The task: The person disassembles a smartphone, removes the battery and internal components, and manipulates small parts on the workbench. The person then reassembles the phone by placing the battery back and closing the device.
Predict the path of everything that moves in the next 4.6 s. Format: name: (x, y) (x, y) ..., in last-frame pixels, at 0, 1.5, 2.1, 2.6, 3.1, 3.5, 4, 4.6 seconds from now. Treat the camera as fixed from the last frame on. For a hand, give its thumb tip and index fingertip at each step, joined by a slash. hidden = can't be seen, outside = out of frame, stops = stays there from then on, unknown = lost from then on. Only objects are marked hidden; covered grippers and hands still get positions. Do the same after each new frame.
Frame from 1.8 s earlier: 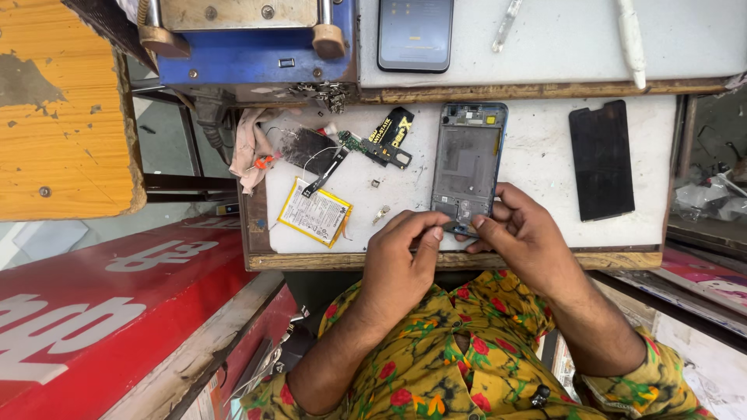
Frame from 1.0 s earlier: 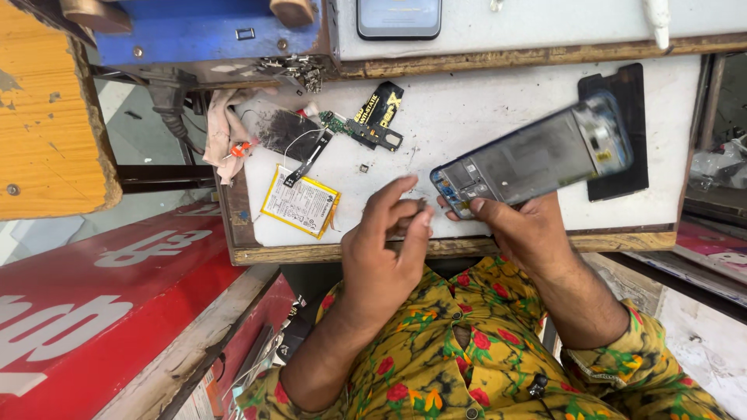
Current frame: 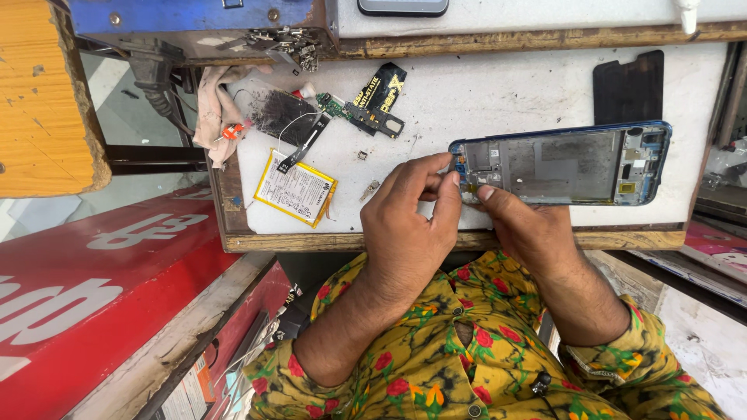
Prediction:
blue phone frame: (560, 166) (553, 161) (544, 144) (479, 90) (456, 89) stops
small metal blade: (448, 168) hidden (416, 216) (440, 189) hidden hidden hidden hidden
left hand: (451, 176)/(444, 155) (445, 196)/(449, 167) (409, 214)/(404, 201) (429, 192)/(437, 179) (453, 179)/(466, 158) (454, 182)/(469, 157) (458, 184)/(469, 160) (461, 180)/(468, 168)
right hand: (488, 191)/(487, 160) (491, 204)/(480, 167) (493, 203)/(477, 185) (497, 158)/(488, 135) (496, 144)/(494, 114) (496, 141)/(495, 113) (495, 141)/(496, 115) (495, 142)/(496, 122)

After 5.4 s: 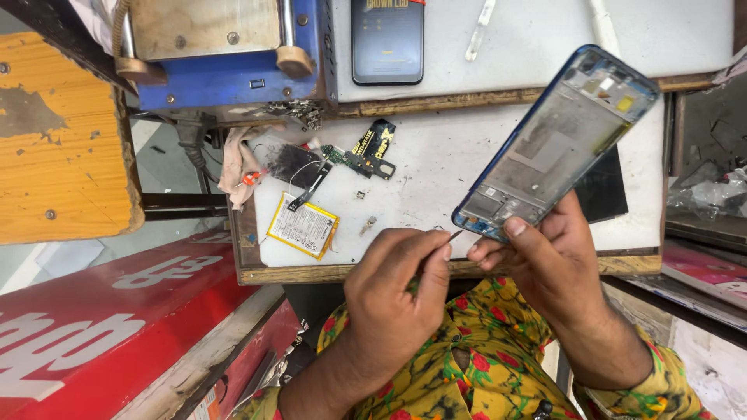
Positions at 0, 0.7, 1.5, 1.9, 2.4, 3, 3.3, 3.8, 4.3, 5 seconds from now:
blue phone frame: (554, 146) (567, 158) (564, 163) (553, 165) (556, 154) (552, 158) (555, 158) (554, 161) (551, 170) (539, 168)
small metal blade: (452, 237) (455, 230) hidden hidden hidden (450, 219) (448, 218) (445, 218) (441, 218) hidden
left hand: (443, 245)/(440, 231) (447, 239)/(445, 219) (435, 237)/(442, 210) (431, 224)/(442, 208) (442, 226)/(446, 209) (442, 225)/(441, 211) (447, 224)/(445, 211) (443, 219)/(444, 207) (433, 208)/(436, 203) (437, 221)/(435, 205)
right hand: (515, 220)/(519, 180) (505, 228)/(529, 189) (503, 226)/(538, 192) (500, 228)/(531, 195) (503, 216)/(528, 189) (502, 217)/(517, 186) (502, 217)/(524, 192) (500, 219)/(525, 189) (495, 224)/(526, 192) (491, 224)/(521, 194)

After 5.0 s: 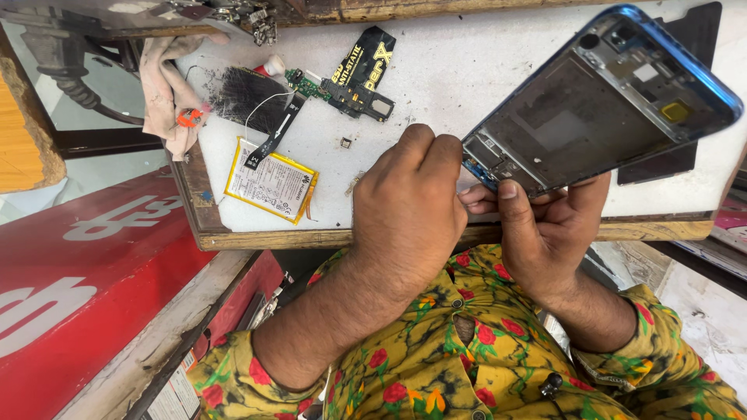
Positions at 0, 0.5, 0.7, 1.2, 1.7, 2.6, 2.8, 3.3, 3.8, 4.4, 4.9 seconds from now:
blue phone frame: (589, 111) (581, 106) (569, 99) (525, 91) (527, 87) (550, 80) (567, 83) (574, 84) (591, 78) (547, 78) (589, 94)
small metal blade: hidden hidden hidden hidden hidden hidden hidden (429, 202) hidden hidden (441, 191)
left hand: (446, 180)/(447, 161) (443, 165)/(444, 159) (450, 173)/(443, 167) (461, 175)/(446, 168) (452, 172)/(445, 166) (429, 176)/(435, 163) (383, 220)/(377, 212) (431, 225)/(423, 203) (459, 172)/(459, 152) (452, 180)/(457, 162) (433, 208)/(441, 174)
right hand: (514, 183)/(558, 146) (510, 181)/(556, 143) (504, 180)/(536, 152) (492, 171)/(517, 156) (492, 169)/(514, 151) (505, 157)/(526, 133) (523, 171)/(530, 117) (526, 170)/(545, 116) (530, 164)/(552, 127) (530, 160)/(544, 148) (540, 191)/(557, 136)

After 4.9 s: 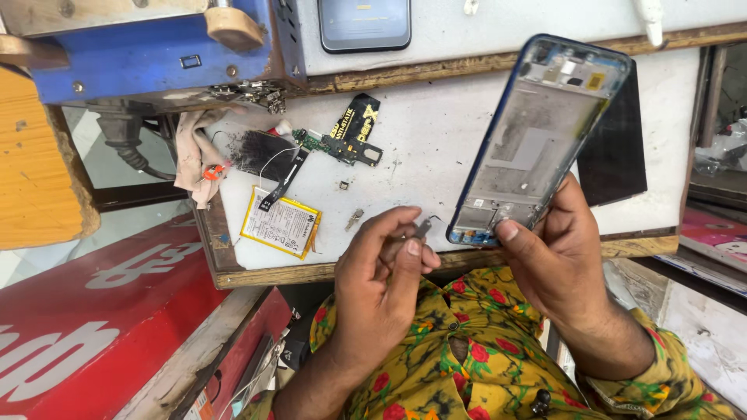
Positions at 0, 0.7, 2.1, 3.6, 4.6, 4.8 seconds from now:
blue phone frame: (538, 142) (483, 242) (464, 192) (460, 189) (494, 169) (505, 175)
small metal blade: (421, 230) hidden hidden (242, 158) hidden hidden
left hand: (416, 245)/(420, 215) (417, 249)/(412, 232) (400, 162)/(401, 142) (234, 155)/(214, 152) (180, 227)/(168, 217) (183, 219)/(167, 208)
right hand: (508, 225)/(518, 177) (542, 206)/(577, 142) (445, 167)/(429, 143) (462, 155)/(443, 138) (485, 128)/(460, 122) (487, 129)/(448, 119)

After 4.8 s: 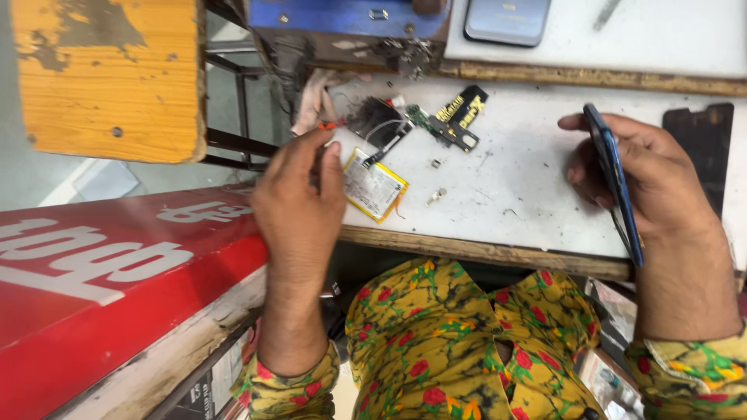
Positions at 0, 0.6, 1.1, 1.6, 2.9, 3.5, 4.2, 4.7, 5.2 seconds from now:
blue phone frame: (614, 184) (589, 195) (636, 189) (594, 198) (582, 200) (579, 199) (572, 197) stops
left hand: (332, 145)/(324, 131) (375, 69)/(362, 55) (397, 62)/(384, 61) (389, 173)/(389, 166) (541, 160)/(544, 146) (546, 164)/(551, 147) (537, 157)/(537, 153) (534, 162)/(540, 154) (539, 166)/(549, 155)
right hand: (611, 137)/(568, 124) (597, 151)/(573, 131) (666, 151)/(625, 132) (604, 171)/(600, 137) (570, 177)/(579, 154) (567, 173)/(577, 149) (564, 178)/(573, 155) stops

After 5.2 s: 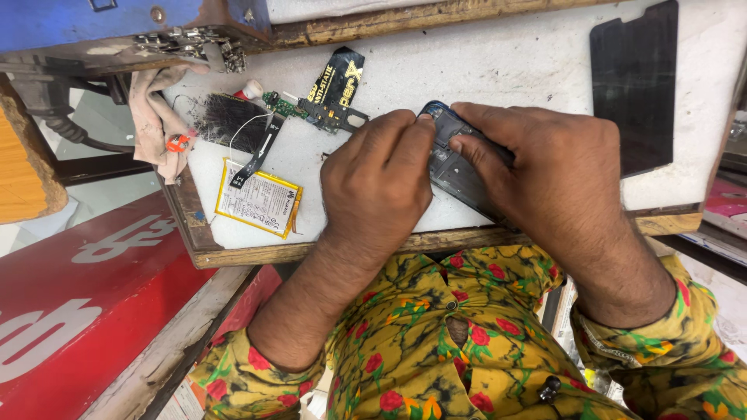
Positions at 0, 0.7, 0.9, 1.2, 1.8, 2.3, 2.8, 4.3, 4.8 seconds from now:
blue phone frame: (469, 163) (460, 167) (458, 167) (452, 166) (448, 165) (449, 170) (442, 167) (470, 132) (460, 122)
small metal blade: hidden (415, 127) (415, 127) (411, 127) (408, 122) (374, 118) hidden (365, 184) (385, 205)
left hand: (421, 135)/(425, 121) (405, 123)/(399, 118) (408, 122)/(397, 120) (405, 125)/(392, 118) (396, 118)/(391, 111) (374, 128)/(378, 104) (155, 90)/(129, 82) (357, 185)/(355, 176) (374, 214)/(373, 205)
right hand: (452, 141)/(460, 108) (444, 144)/(451, 107) (443, 142)/(450, 106) (440, 144)/(448, 108) (439, 139)/(445, 108) (434, 147)/(433, 106) (432, 143)/(414, 125) (487, 89)/(474, 46) (401, 212)/(400, 196)

